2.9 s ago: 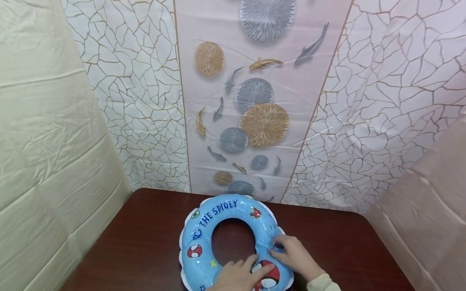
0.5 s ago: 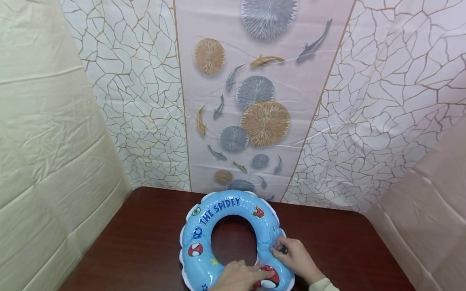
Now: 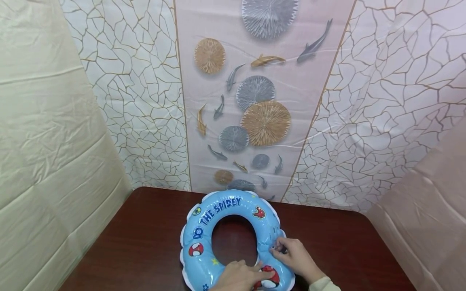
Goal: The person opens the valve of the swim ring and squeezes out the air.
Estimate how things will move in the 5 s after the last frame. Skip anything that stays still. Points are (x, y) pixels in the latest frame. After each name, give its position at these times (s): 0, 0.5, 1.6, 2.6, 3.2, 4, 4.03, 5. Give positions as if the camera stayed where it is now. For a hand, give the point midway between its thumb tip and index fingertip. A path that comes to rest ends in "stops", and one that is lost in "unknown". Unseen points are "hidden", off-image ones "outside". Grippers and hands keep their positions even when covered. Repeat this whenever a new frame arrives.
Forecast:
left hand: (276, 283) (276, 279) (272, 274) (272, 273) (257, 259) (229, 254) (230, 254) (233, 256)

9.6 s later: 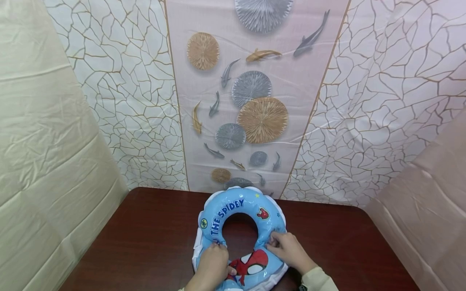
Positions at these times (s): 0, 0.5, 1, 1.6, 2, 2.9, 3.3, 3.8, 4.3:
blue Spider-Man swim ring: (240, 241) (240, 241) (241, 241) (243, 242) (240, 242) (238, 246) (238, 247) stops
left hand: (234, 259) (233, 259) (233, 260) (231, 257) (227, 242) (232, 251) (234, 255) stops

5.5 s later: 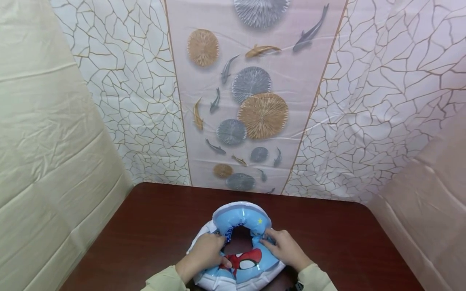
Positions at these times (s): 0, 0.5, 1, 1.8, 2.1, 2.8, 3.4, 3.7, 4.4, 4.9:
left hand: (232, 254) (231, 255) (231, 254) (233, 252) (233, 252) (235, 251) (235, 233) (238, 238) (240, 248) (240, 255)
right hand: (266, 241) (266, 241) (266, 241) (267, 241) (267, 241) (267, 240) (267, 239) (265, 243) (257, 234) (257, 237)

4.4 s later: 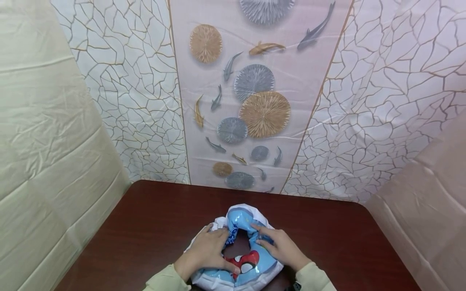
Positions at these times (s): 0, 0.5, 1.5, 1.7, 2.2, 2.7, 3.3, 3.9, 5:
left hand: (240, 247) (240, 254) (238, 257) (238, 257) (239, 257) (239, 257) (241, 250) (246, 238) (248, 246)

